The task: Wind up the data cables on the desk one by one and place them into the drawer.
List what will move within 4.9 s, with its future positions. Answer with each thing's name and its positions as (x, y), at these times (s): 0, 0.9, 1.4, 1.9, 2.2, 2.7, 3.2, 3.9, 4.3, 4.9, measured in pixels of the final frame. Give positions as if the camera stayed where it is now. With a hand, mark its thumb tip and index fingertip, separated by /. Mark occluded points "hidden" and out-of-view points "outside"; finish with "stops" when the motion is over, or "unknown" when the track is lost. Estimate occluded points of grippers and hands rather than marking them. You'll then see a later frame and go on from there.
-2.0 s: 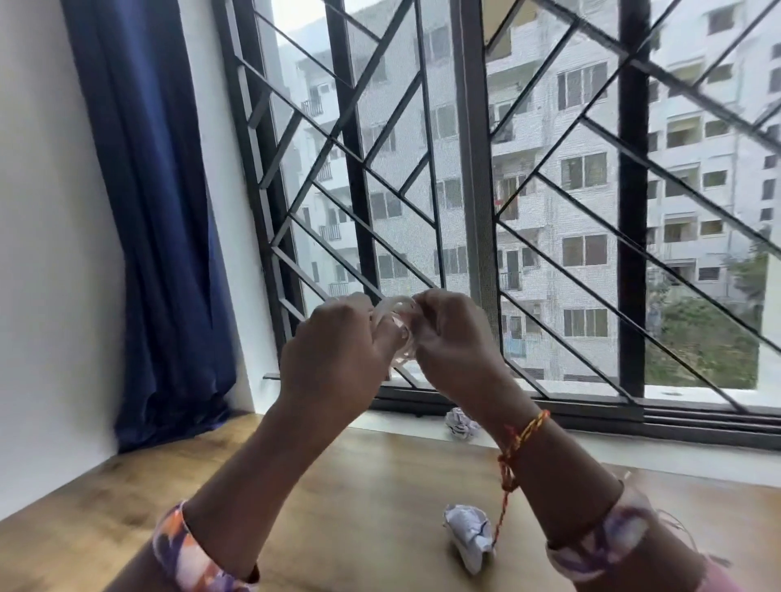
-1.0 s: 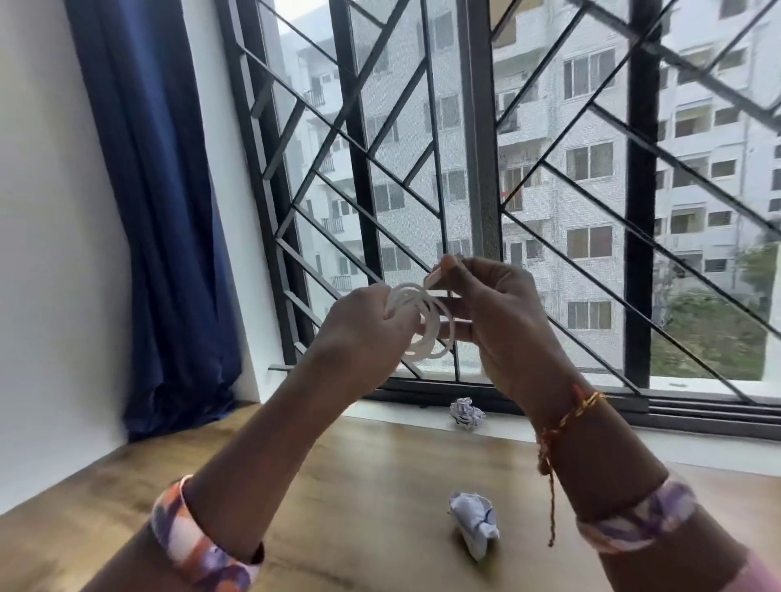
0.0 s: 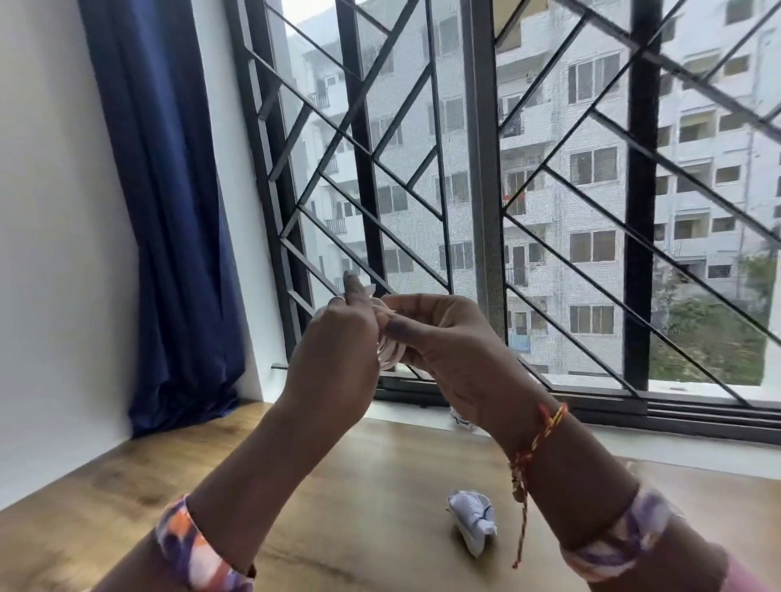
white data cable: (387, 334) (375, 340) (365, 345) (348, 361) (362, 371) (359, 380) (342, 384) (263, 481) outside outside
left hand: (357, 316)/(348, 250) (370, 319)/(364, 305) (360, 324)/(354, 339) (347, 350)/(332, 358) (354, 360)/(351, 374) (355, 375)/(359, 378) (341, 368)/(342, 360) (263, 461)/(260, 482) outside outside
right hand: (372, 317)/(368, 310) (382, 319)/(388, 350) (375, 329)/(361, 351) (352, 346)/(344, 370) (365, 353)/(358, 377) (365, 367)/(360, 391) (343, 377)/(333, 402) (285, 468)/(268, 474) outside outside

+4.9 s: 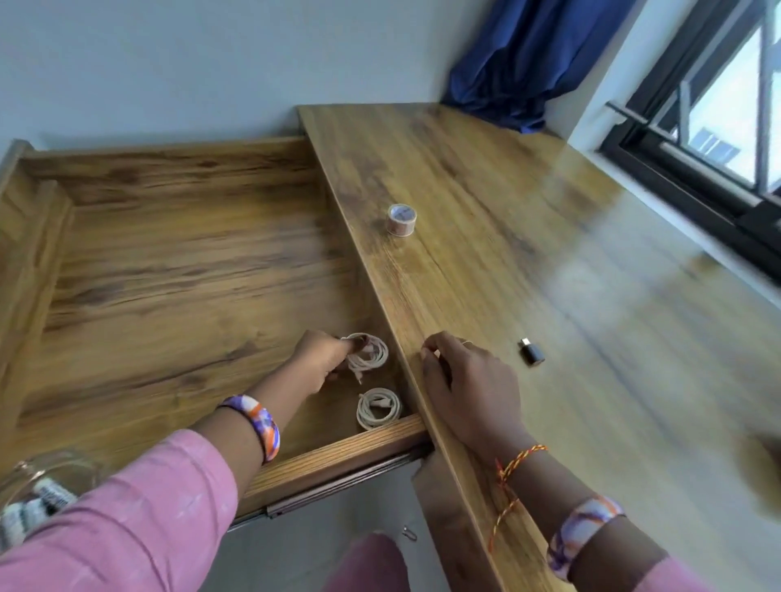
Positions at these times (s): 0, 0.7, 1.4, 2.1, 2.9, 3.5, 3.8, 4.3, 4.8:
left hand: (368, 343)/(353, 352) (338, 347)/(329, 334) outside outside outside outside unknown
right hand: (422, 351)/(422, 352) (423, 348)/(422, 350) outside outside outside outside unknown

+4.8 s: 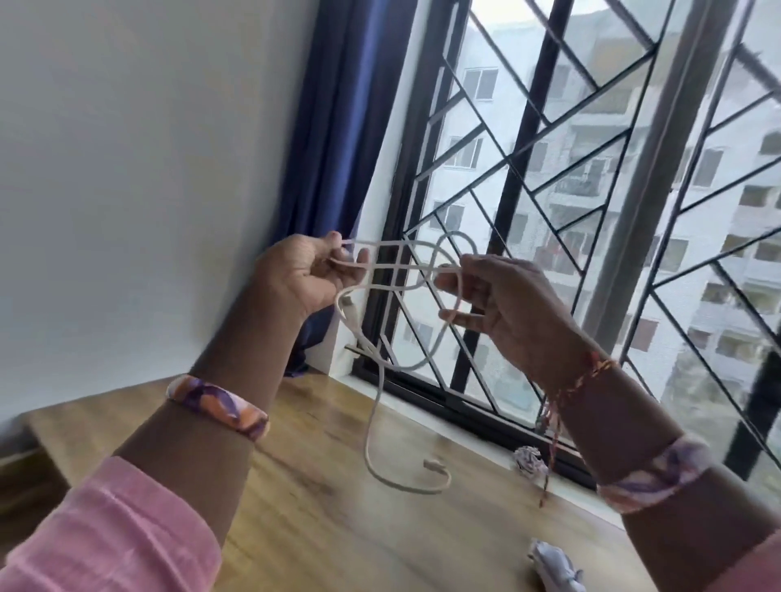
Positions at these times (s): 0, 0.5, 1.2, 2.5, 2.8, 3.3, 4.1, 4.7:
white data cable: (397, 305) (471, 278) (549, 257) (761, 386) outside outside outside outside
left hand: (346, 243)/(344, 239) (427, 239)/(408, 280) (395, 241)/(386, 259) (618, 232)/(648, 226) (720, 302)/(779, 268) outside outside outside
right hand: (460, 262)/(451, 265) (521, 222)/(529, 231) (680, 216)/(695, 227) outside outside outside outside outside

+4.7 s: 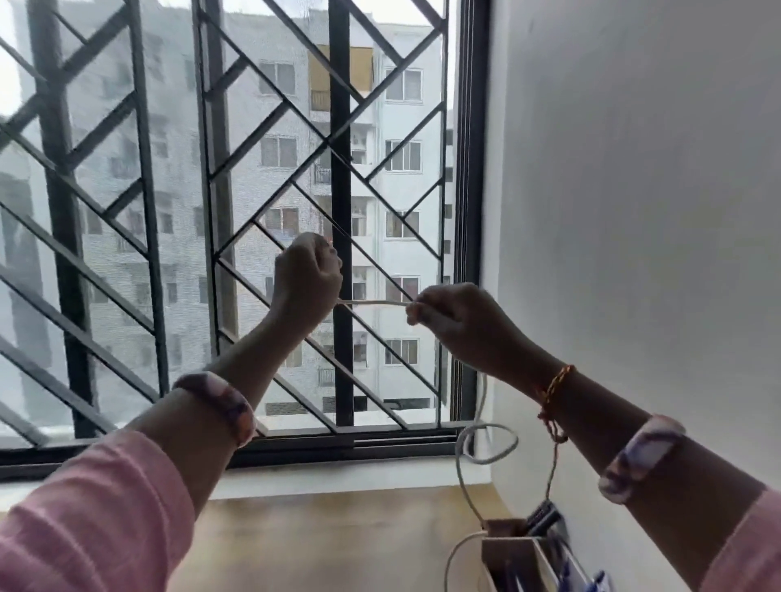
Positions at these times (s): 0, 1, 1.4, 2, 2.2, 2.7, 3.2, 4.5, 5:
white data cable: (397, 305) (279, 256) (274, 259) (204, 218) (168, 237) (139, 285) outside outside outside
left hand: (325, 248)/(336, 259) (222, 166)/(243, 160) (237, 254)/(239, 285) (114, 153)/(106, 142) (56, 180)/(48, 159) (114, 219)/(131, 309) outside outside unknown
right hand: (406, 308)/(409, 325) (305, 303)/(315, 315) (259, 239)/(281, 241) (244, 253)/(249, 252) (263, 263)/(258, 271) (232, 241)/(241, 245) (91, 280)/(123, 278) outside outside

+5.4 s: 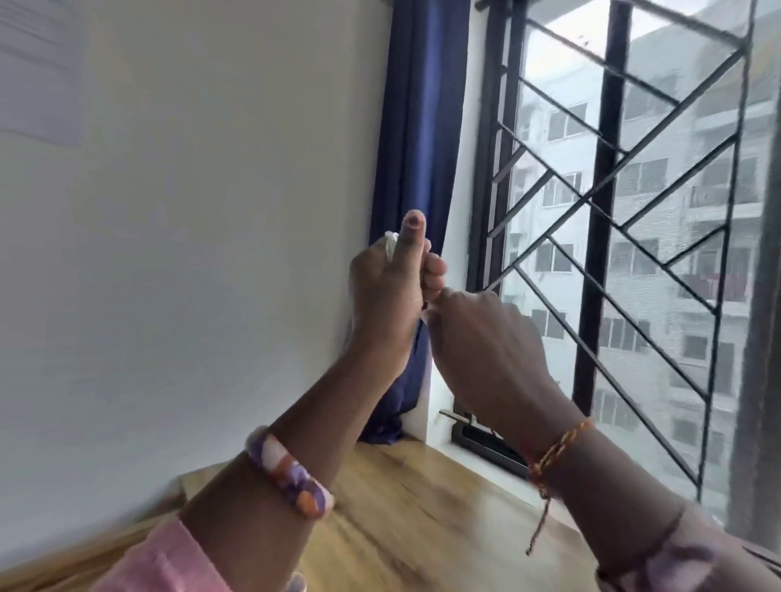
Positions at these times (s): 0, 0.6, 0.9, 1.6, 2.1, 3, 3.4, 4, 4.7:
white data cable: (393, 247) (322, 284) (300, 318) (344, 329) (334, 324) (400, 331) (419, 359) (418, 461) (420, 426)
left hand: (415, 206)/(437, 254) (312, 226)/(324, 264) (288, 219)/(348, 265) (352, 270)/(384, 299) (358, 315)/(352, 326) (372, 311)/(375, 277) (398, 314)/(387, 327) (439, 429)/(420, 462) (409, 379)/(429, 411)
right hand: (437, 296)/(428, 307) (314, 316)/(322, 315) (236, 313)/(244, 314) (325, 196)/(319, 256) (310, 224)/(330, 298) (384, 275)/(378, 290) (409, 367)/(407, 372) (426, 462)/(415, 463) (422, 396)/(403, 421)

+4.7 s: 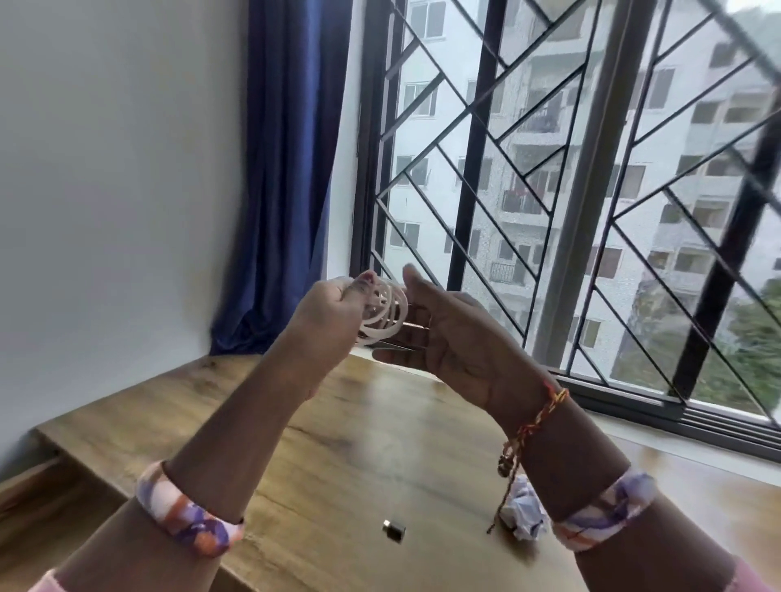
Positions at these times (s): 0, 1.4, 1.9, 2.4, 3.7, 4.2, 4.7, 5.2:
white data cable: (382, 310) outside (626, 404) (575, 366) (535, 350) (501, 364) (498, 385) (510, 407)
left hand: (372, 269)/(386, 297) outside (622, 387)/(603, 410) (583, 339)/(575, 305) (533, 324)/(519, 343) (489, 335)/(487, 341) (499, 371)/(499, 365) (508, 368)/(490, 385)
right hand: (393, 281)/(370, 307) outside (647, 340)/(643, 371) (550, 314)/(538, 337) (535, 334)/(539, 348) (507, 351)/(505, 363) (497, 379)/(502, 387) (502, 373)/(505, 383)

